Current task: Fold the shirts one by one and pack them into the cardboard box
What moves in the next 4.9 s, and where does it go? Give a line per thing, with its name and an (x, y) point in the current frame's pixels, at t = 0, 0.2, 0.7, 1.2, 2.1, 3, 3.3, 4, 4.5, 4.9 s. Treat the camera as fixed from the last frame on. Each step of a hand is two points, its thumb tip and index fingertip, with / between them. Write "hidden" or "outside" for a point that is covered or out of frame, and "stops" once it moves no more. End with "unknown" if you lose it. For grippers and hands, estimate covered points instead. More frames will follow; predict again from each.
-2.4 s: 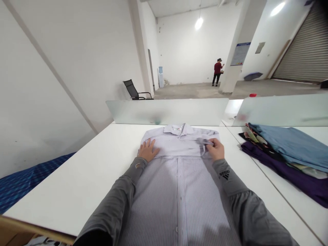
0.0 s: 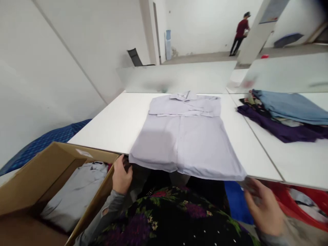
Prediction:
lavender striped shirt: (180, 131) (180, 132) (180, 133) (181, 133) (181, 133) (187, 116) (185, 114) (186, 133) (183, 136) (184, 137)
left hand: (131, 164)/(125, 155) (130, 159)/(125, 152) (130, 158)/(129, 156) (135, 164)/(130, 155) (132, 156)/(130, 155) (142, 106)/(145, 105) (153, 110)/(152, 109) (151, 146)/(158, 140) (150, 116)/(148, 118) (153, 113)/(153, 114)
right hand: (243, 189)/(248, 176) (239, 182)/(240, 173) (243, 181)/(242, 179) (244, 183)/(247, 178) (241, 178)/(241, 176) (246, 106)/(244, 102) unknown

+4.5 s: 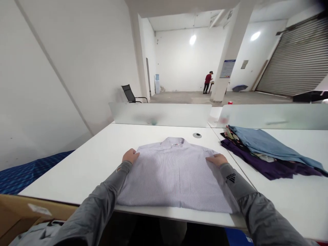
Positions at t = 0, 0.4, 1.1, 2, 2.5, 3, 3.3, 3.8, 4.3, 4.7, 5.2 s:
lavender striped shirt: (173, 174) (175, 175) (178, 173) (176, 173) (180, 172) (167, 169) (151, 167) (162, 173) (173, 188) (171, 188) (169, 191)
left hand: (138, 152)/(135, 154) (141, 148)/(141, 149) (160, 147)/(161, 147) (160, 166)/(161, 156) (162, 173)/(163, 164) (183, 201)/(182, 187) (167, 221)/(165, 198) (138, 215)/(141, 215) (140, 206)/(142, 194) (138, 214)/(140, 207) (135, 207)/(130, 215)
right hand: (208, 156)/(213, 160) (215, 156)/(216, 159) (200, 153)/(201, 153) (194, 170)/(192, 159) (223, 169)/(228, 169) (185, 152)/(184, 147) (137, 158)/(140, 152) (171, 171)/(173, 173) (162, 165)/(158, 160) (160, 161)/(157, 157) (193, 179)/(196, 167)

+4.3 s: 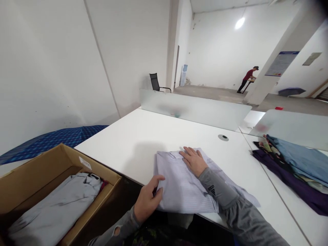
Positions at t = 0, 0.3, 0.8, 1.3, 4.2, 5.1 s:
lavender striped shirt: (192, 183) (190, 183) (182, 188) (120, 202) hidden (93, 194)
blue checked shirt: (302, 161) (302, 161) (302, 161) hidden (291, 155) (230, 187)
left hand: (161, 187)/(163, 179) (157, 193)/(159, 188) (157, 188)/(151, 192) (115, 192)/(123, 182) (155, 171)/(155, 167) (167, 152)/(163, 156)
right hand: (184, 158)/(180, 153) (182, 154)/(178, 150) (215, 182)/(220, 171) (172, 181)/(173, 177) (211, 198)/(203, 191) (257, 175)/(253, 171)

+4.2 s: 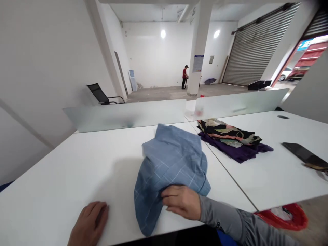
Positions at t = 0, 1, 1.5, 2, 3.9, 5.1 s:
blue checked shirt: (172, 167) (134, 244) hidden (148, 153) hidden (126, 199)
left hand: (106, 211)/(106, 205) (83, 198)/(83, 206) (75, 214)/(78, 194) (82, 129)/(83, 127) (94, 186)/(90, 194) (129, 189)/(128, 186)
right hand: (169, 207)/(162, 204) (199, 158)/(196, 155) unknown

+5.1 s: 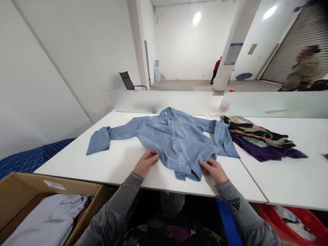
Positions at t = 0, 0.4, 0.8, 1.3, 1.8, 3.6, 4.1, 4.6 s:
blue checked shirt: (174, 142) (178, 143) (172, 147) (173, 158) (172, 158) (189, 149) (182, 152) (174, 155)
left hand: (157, 155)/(156, 154) (165, 156)/(164, 144) (142, 145)/(142, 144) (159, 178)/(162, 167) (145, 175)/(159, 166) unknown
right hand: (199, 162)/(202, 165) (206, 153)/(207, 158) (222, 151)/(222, 157) (213, 167)/(217, 160) (238, 165)/(232, 159) (200, 214)/(196, 207) unknown

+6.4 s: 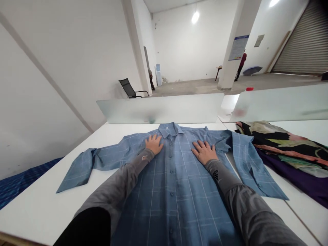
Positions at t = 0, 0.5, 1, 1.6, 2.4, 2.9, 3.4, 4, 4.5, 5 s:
blue checked shirt: (172, 179) (177, 174) (177, 178) (172, 192) (172, 189) (172, 189) (171, 191) (172, 194) (175, 193) hidden
left hand: (162, 143)/(161, 137) (157, 136)/(157, 132) (174, 183)/(173, 169) outside (172, 238)/(168, 236) (164, 227)/(163, 233) (165, 230)/(164, 235) (167, 235)/(170, 239) outside/(193, 236) outside/(193, 234)
right hand: (193, 149)/(193, 142) (194, 142)/(195, 137) (193, 142)/(195, 138) outside outside outside outside/(174, 240) outside (257, 208)/(255, 205) unknown

